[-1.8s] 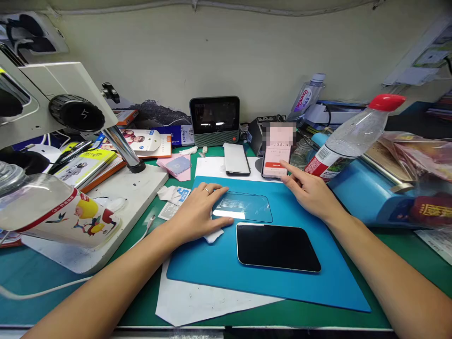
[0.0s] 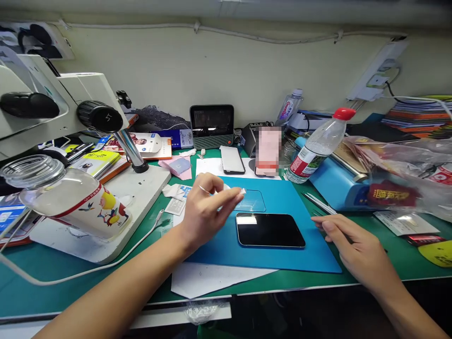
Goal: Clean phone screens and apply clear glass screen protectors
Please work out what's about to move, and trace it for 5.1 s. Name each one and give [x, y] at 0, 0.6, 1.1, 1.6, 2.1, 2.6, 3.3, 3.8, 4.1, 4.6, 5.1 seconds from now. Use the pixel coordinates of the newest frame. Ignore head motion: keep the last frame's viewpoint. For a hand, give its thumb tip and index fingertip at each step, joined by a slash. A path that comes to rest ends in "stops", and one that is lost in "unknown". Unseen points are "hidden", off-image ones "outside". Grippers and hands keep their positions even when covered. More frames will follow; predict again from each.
white cleaning wipe: [239, 194] [257, 224] [251, 235] [273, 225] [274, 236] [257, 222] [241, 226] [288, 235] [256, 226] [261, 219] [241, 223]
left hand: [242, 193]/[244, 192] [259, 236]/[247, 239] [250, 236]/[247, 236] [296, 282]/[287, 230] [304, 314]/[288, 244] [307, 273]/[276, 223] [285, 276]/[257, 229] [359, 309]/[311, 240] [298, 274]/[272, 229] [318, 261]/[280, 218] [291, 264]/[257, 223]
right hand: [324, 222]/[312, 221] [315, 228]/[307, 224] [313, 228]/[305, 223] [319, 233]/[308, 229] [336, 233]/[316, 230] [332, 232]/[314, 231] [329, 230]/[312, 230] [330, 232]/[313, 233] [329, 231]/[313, 234] [312, 240]/[302, 215] [316, 230]/[301, 216]

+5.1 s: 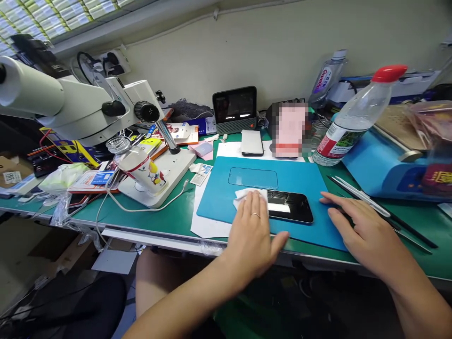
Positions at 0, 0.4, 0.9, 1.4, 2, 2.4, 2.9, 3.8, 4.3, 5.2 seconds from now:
white cleaning wipe: [250, 197] [268, 193] [257, 203] [286, 199] [245, 198] [240, 208] [233, 200] stops
clear glass screen protector: [253, 178] [253, 178] [253, 178] [253, 178] [253, 178] [253, 178] [253, 178] [258, 174] [260, 170] [268, 185]
left hand: [291, 233]/[265, 198] [335, 228]/[292, 189] [305, 252]/[275, 206] [341, 242]/[302, 199] [277, 237]/[261, 202] [244, 221]/[249, 214] [236, 173]/[235, 176] [246, 181]/[244, 159] [251, 175]/[241, 145] [272, 203]/[267, 157]
right hand: [328, 209]/[317, 196] [333, 206]/[322, 193] [334, 203]/[322, 192] [346, 203]/[331, 189] [345, 204]/[330, 191] [335, 202]/[325, 193] [267, 173]/[262, 163] [274, 166]/[265, 158] [273, 157]/[273, 164] [277, 165]/[264, 148]

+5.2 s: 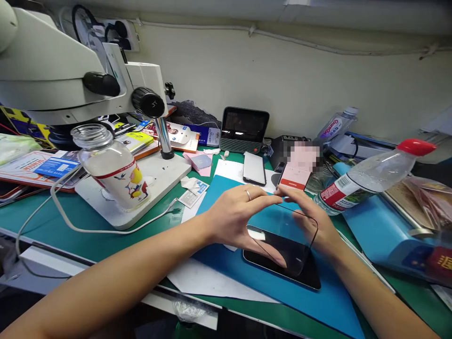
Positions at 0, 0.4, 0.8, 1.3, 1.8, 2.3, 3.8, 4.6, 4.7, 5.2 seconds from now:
clear glass screen protector: [279, 235] [280, 232] [289, 246] [285, 256] [279, 253] [279, 258] stops
left hand: [288, 270]/[286, 203] [285, 263]/[271, 206] [261, 268]/[264, 214] [246, 257]/[226, 229] [248, 263]/[250, 232] [248, 267]/[251, 237] [249, 269]/[255, 238] [247, 268]/[260, 232] stops
right hand: [294, 214]/[277, 185] [288, 252]/[303, 204] [343, 267]/[341, 230] [323, 274]/[323, 231] [310, 275]/[309, 230] [307, 283]/[303, 234] [313, 290]/[311, 241] stops

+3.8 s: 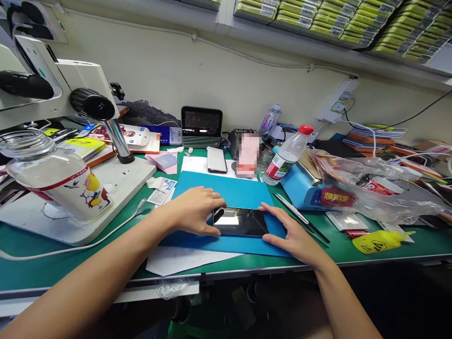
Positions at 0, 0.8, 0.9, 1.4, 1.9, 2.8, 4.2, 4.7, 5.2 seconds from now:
left hand: [219, 235]/[222, 211] [218, 234]/[225, 206] [218, 232]/[224, 206] [218, 232]/[226, 207] [219, 232]/[227, 208] [223, 231]/[230, 209] [226, 232]/[233, 210] [215, 213]/[216, 208] [203, 199]/[198, 197]

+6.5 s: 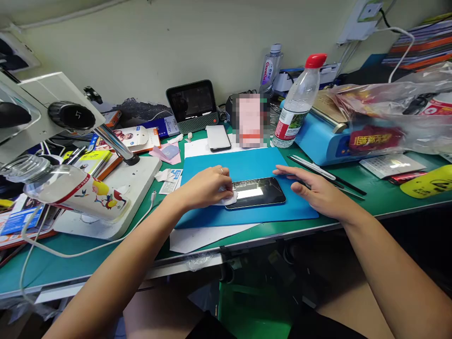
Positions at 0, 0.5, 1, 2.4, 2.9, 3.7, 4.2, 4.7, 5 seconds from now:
white cleaning wipe: [229, 198] [274, 191] [223, 201] [220, 181] [226, 193] [260, 185] [239, 193] [259, 194] [249, 194]
left hand: [231, 192]/[230, 193] [277, 183]/[272, 185] [232, 191]/[227, 195] [239, 215]/[239, 187] [240, 220]/[239, 191] [302, 220]/[286, 186] [270, 228]/[258, 190] [303, 236]/[288, 197] [287, 229]/[271, 193]
right hand: [287, 185]/[272, 166] [309, 178]/[277, 165] [306, 177]/[278, 166] [301, 179]/[276, 168] [304, 179]/[277, 168] [307, 179]/[277, 168] [311, 176]/[278, 167] stops

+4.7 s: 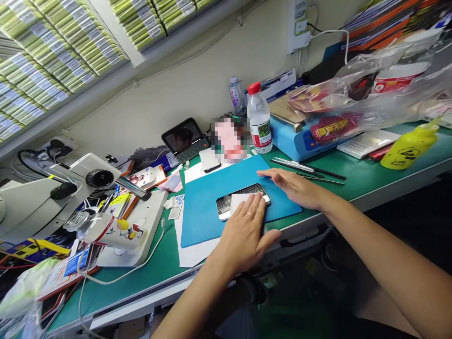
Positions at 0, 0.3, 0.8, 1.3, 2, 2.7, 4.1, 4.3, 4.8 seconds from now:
white cleaning wipe: [240, 202] [232, 203] [238, 204] [244, 200] [223, 203] [249, 205] [244, 188] [232, 196] [235, 200]
left hand: [282, 231]/[267, 199] [268, 228]/[254, 198] [284, 238]/[263, 199] [284, 235]/[270, 198] [254, 221]/[240, 193] [266, 227]/[273, 200] [266, 200]/[258, 188] [255, 213]/[246, 192] [268, 223]/[253, 198]
right hand: [272, 176]/[254, 174] [272, 176]/[254, 170] [271, 176]/[255, 171] [270, 177]/[253, 173] [272, 177]/[256, 174] [285, 185]/[263, 167] [270, 175]/[255, 170] [269, 176]/[254, 172] [267, 178]/[254, 174]

